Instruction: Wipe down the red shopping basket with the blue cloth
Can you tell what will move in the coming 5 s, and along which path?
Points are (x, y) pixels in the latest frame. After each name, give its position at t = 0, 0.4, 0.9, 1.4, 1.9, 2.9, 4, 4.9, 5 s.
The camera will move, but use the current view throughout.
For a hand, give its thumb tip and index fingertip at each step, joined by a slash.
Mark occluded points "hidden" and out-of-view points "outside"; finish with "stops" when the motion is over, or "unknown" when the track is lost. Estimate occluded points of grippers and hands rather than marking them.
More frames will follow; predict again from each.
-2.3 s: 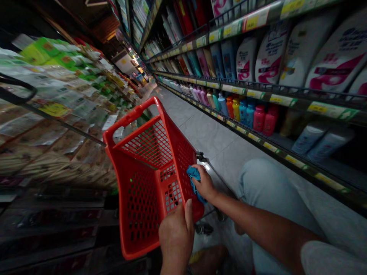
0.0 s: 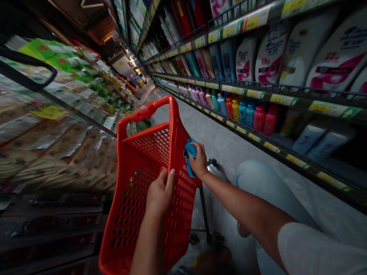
red shopping basket cart: (154, 182) (155, 185) (155, 183) (155, 182) (152, 190) (152, 189) (155, 186) (155, 175) (154, 175)
blue cloth: (189, 155) (181, 156) (184, 133) (202, 165) (178, 185) (177, 246) (189, 188) (200, 234) (201, 239)
left hand: (173, 172)/(172, 182) (175, 173)/(175, 181) (175, 173)/(174, 182) (175, 172)/(176, 181) (168, 179)/(173, 176) (161, 261)/(168, 247) (166, 249)/(171, 236) (167, 232)/(172, 228) (167, 227)/(172, 226)
right hand: (192, 154)/(191, 144) (183, 162)/(178, 150) (185, 135)/(183, 123) (199, 154)/(197, 146) (177, 188)/(168, 174) (179, 255)/(172, 242) (185, 183)/(186, 174) unknown

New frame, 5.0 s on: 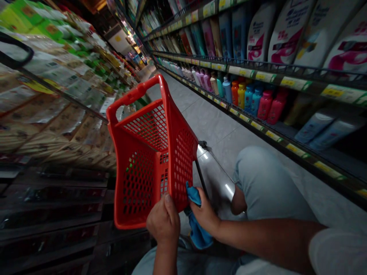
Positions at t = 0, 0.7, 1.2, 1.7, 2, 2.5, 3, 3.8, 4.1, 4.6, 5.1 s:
red shopping basket cart: (153, 154) (149, 158) (149, 159) (152, 159) (156, 152) (162, 148) (159, 144) (152, 145) (145, 142) (143, 153) (127, 184)
blue cloth: (196, 212) (193, 211) (189, 219) (184, 190) (182, 176) (192, 150) (201, 139) (202, 161) (182, 161) (178, 153) (181, 127)
left hand: (165, 200)/(169, 200) (166, 200)/(169, 193) (172, 199)/(175, 198) (167, 210)/(171, 212) (159, 213)/(163, 214) (139, 206)/(141, 206) (165, 155)/(161, 151) (160, 138)/(161, 138) (158, 142)/(160, 141) (139, 172)/(148, 169) (123, 224)/(145, 229)
right hand: (188, 195)/(188, 188) (187, 192)/(188, 187) (180, 211)/(179, 196) unknown

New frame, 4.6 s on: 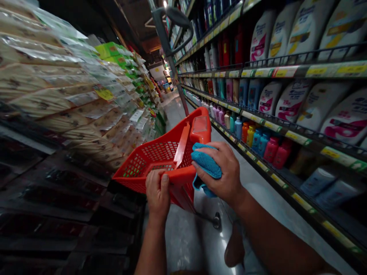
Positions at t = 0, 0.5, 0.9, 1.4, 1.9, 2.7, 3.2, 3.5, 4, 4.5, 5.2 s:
red shopping basket cart: (169, 160) (161, 179) (152, 188) (146, 195) (142, 194) (152, 192) (159, 189) (165, 187) (165, 183) (145, 190) (148, 188)
blue cloth: (205, 165) (209, 147) (206, 154) (187, 140) (176, 159) (202, 188) (224, 137) (233, 146) (239, 167) (211, 199) (199, 198)
left hand: (164, 174)/(167, 174) (152, 209)/(163, 221) (139, 226)/(156, 234) (135, 231)/(154, 238) (135, 231)/(153, 239) (134, 236)/(155, 241) (131, 252)/(158, 257) (75, 248)/(115, 251) (104, 220)/(106, 209) (194, 217)/(192, 225) (152, 216)/(154, 208)
right hand: (199, 159)/(200, 148) (193, 147)/(197, 144) (189, 159)/(191, 154) (188, 143)/(189, 142) (178, 168)/(175, 167) (194, 185)/(185, 174) (210, 130)/(212, 130) (218, 134)/(218, 132) (222, 143)/(222, 146) (206, 189)/(206, 183) (190, 180)/(191, 177)

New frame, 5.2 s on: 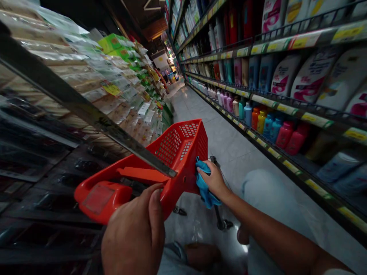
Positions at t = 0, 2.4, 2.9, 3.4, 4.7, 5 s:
red shopping basket cart: (155, 172) hidden hidden hidden (158, 165) (161, 165)
blue cloth: (205, 182) (194, 174) (187, 164) (196, 162) (216, 151) (226, 158)
right hand: (196, 165)/(197, 163) (194, 171)/(196, 164) (184, 166)/(187, 157) (193, 162)/(194, 153) (218, 149)/(220, 143) (230, 148)/(230, 145)

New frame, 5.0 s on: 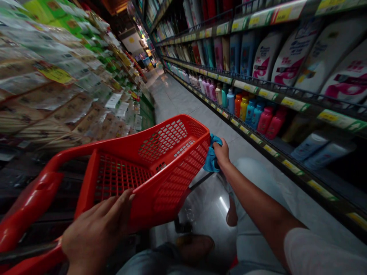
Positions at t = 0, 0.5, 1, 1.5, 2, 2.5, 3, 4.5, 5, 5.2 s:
red shopping basket cart: (135, 174) (145, 170) (147, 165) (142, 157) (143, 157) (137, 162) (142, 172) (159, 161) (162, 155) (162, 154)
blue cloth: (212, 154) (229, 153) (227, 175) (212, 181) (206, 189) (203, 192) (212, 178) (196, 168) (199, 149) (195, 132)
left hand: (126, 203)/(129, 192) (130, 194)/(123, 202) (157, 182)/(155, 192) (205, 179)/(199, 183) (193, 188)/(187, 200) (190, 195)/(184, 206) (169, 226)/(164, 237) (185, 206)/(180, 204) (182, 192)/(181, 203) (183, 195)/(181, 204)
right hand: (215, 143)/(214, 139) (227, 146)/(224, 141) (227, 163)/(226, 159) (212, 170)/(212, 164) (207, 174)/(208, 168) (202, 191)/(203, 180) (204, 166)/(202, 165) (193, 168)/(192, 160) (197, 139)/(198, 132) (194, 131)/(194, 124)

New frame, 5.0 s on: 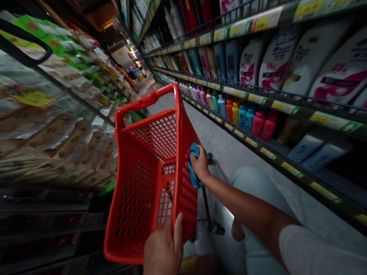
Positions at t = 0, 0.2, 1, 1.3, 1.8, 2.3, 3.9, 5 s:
red shopping basket cart: (154, 176) (154, 175) (151, 182) (152, 181) (149, 180) (150, 184) (143, 186) (140, 193)
blue cloth: (194, 163) (188, 145) (201, 174) (200, 172) (184, 157) (191, 177) hidden (152, 98)
left hand: (178, 219)/(178, 230) (179, 223)/(178, 232) (180, 227)/(181, 239) (180, 225)/(181, 236) (181, 232)/(180, 235) (175, 241)/(175, 241) (173, 165)/(175, 165) (179, 170)/(182, 168)
right hand: (191, 152)/(191, 145) (187, 144)/(186, 137) (200, 165)/(198, 161) (199, 163)/(198, 158) (181, 160)/(177, 154) (190, 176)/(188, 169) unknown

